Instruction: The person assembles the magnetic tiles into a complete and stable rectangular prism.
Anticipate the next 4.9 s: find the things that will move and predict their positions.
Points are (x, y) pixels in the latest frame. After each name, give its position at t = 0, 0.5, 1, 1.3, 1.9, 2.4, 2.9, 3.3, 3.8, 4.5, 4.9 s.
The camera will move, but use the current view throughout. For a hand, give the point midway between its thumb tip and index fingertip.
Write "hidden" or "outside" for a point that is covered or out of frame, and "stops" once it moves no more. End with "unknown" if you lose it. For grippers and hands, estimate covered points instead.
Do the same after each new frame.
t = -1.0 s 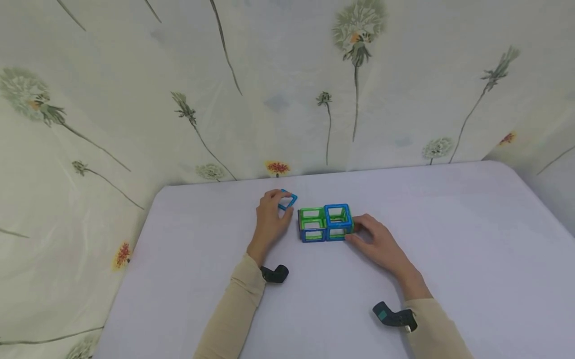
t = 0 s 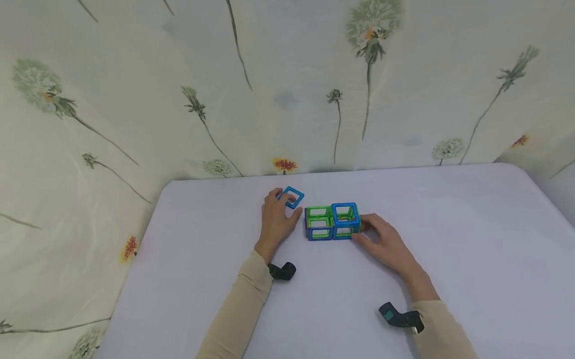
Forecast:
blue square magnetic tile: (291, 197) (292, 196) (293, 196) (293, 194) (306, 195) (310, 202) (315, 207) (318, 210) stops
left hand: (308, 204) (304, 204) (304, 203) (304, 201) (313, 201) (317, 208) (321, 213) (323, 215) stops

